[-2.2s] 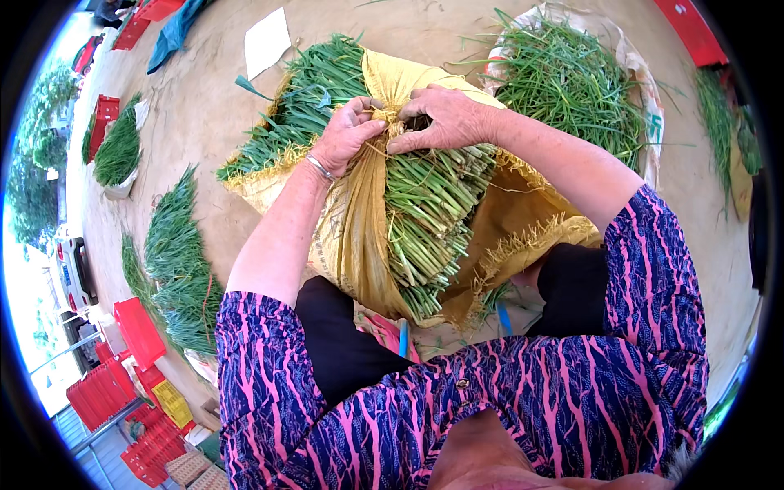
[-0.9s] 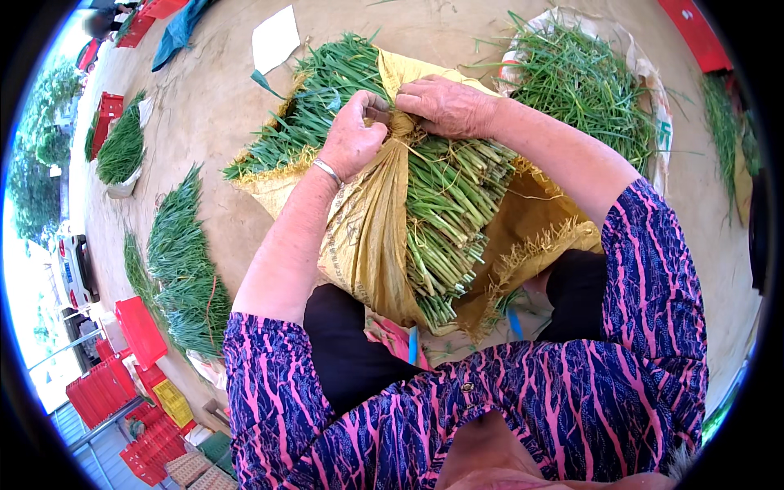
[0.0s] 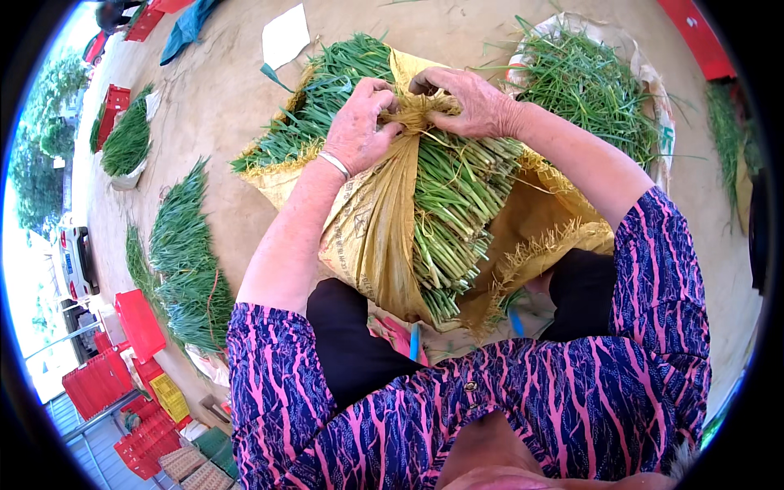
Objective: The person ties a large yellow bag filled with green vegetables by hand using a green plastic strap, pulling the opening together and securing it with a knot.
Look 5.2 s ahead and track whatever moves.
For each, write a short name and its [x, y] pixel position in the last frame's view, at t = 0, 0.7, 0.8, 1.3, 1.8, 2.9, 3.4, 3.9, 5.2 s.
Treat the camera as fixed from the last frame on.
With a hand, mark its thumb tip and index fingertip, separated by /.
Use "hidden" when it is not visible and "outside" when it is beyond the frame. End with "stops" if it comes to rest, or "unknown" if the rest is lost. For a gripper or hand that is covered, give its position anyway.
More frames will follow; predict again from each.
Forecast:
green plastic strap: hidden [459, 66] [447, 73] [412, 75] [533, 20] [386, 105] [426, 27] [458, 47] [441, 47]
left hand: [398, 123]/[391, 104] [424, 123]/[417, 106] [413, 126]/[405, 115] [332, 95]/[362, 88] [381, 105]/[379, 99] [418, 135]/[419, 127] [411, 133]/[402, 119] [415, 125]/[416, 126] [408, 109]/[411, 116]
right hand: [434, 118]/[414, 92] [440, 58]/[431, 67] [431, 54]/[426, 62] [451, 70]/[439, 73] [493, 33]/[484, 46] [435, 122]/[434, 112] [431, 106]/[428, 90] [412, 86]/[427, 82] [426, 120]/[429, 108]

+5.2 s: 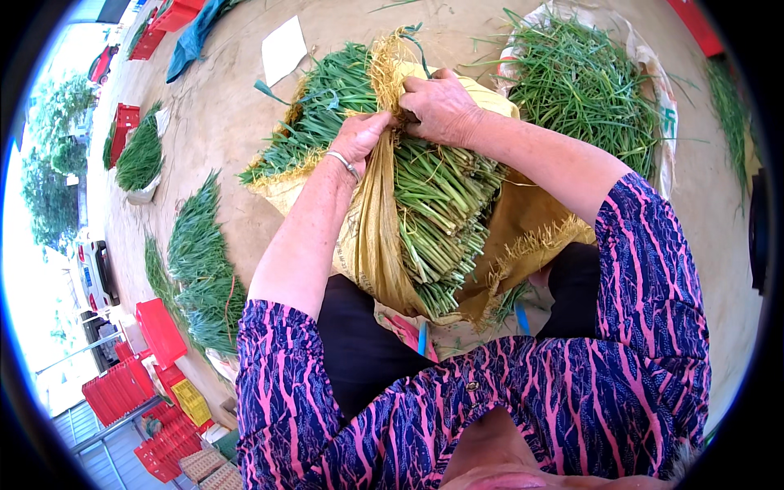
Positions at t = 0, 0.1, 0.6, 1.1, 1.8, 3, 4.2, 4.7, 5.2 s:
large yellow woven bag: [380, 206] [381, 206] [381, 207] [383, 212] [384, 228] [394, 235] [396, 228] [397, 212] [393, 211]
green plastic strap: [419, 51] [422, 50] [403, 52] [414, 45] [477, 60] [523, 119] [521, 103] [523, 114] [506, 89]
left hand: [394, 115]/[398, 121] [390, 113]/[395, 122] [392, 128]/[394, 129] [397, 128]/[393, 114] [403, 151]/[393, 130] [431, 165]/[422, 142] [422, 142]/[407, 127] [423, 143]/[418, 121] [415, 146]/[422, 127]
right hand: [411, 125]/[414, 112] [408, 128]/[411, 115] [402, 127]/[407, 110] [399, 119]/[412, 112] [420, 114]/[409, 99] [458, 128]/[447, 121] [455, 132]/[437, 113] [444, 136]/[421, 110] [428, 133]/[410, 114]

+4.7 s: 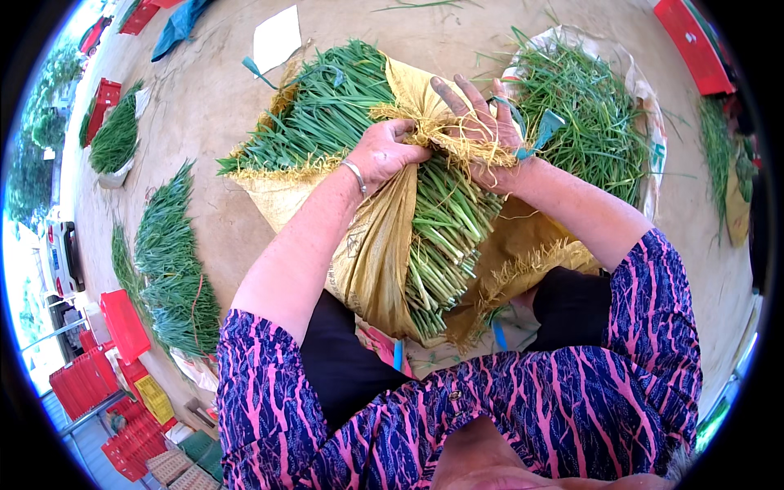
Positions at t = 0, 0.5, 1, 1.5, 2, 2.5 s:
large yellow woven bag: [392, 220] [389, 220] [394, 219] [383, 222] [386, 215] [359, 256]
green plastic strap: [532, 135] [518, 109] [471, 71] [441, 224] [347, 200] [257, 202]
left hand: [426, 152]/[421, 128] [419, 154]/[426, 136] [420, 155]/[418, 123] [416, 110]/[414, 88] [405, 120]/[405, 96] [241, 154]/[262, 174]
right hand: [450, 147]/[429, 119] [434, 143]/[418, 121] [449, 110]/[451, 89] [407, 133]/[421, 128] [463, 69]/[444, 49] [463, 26]/[450, 39]

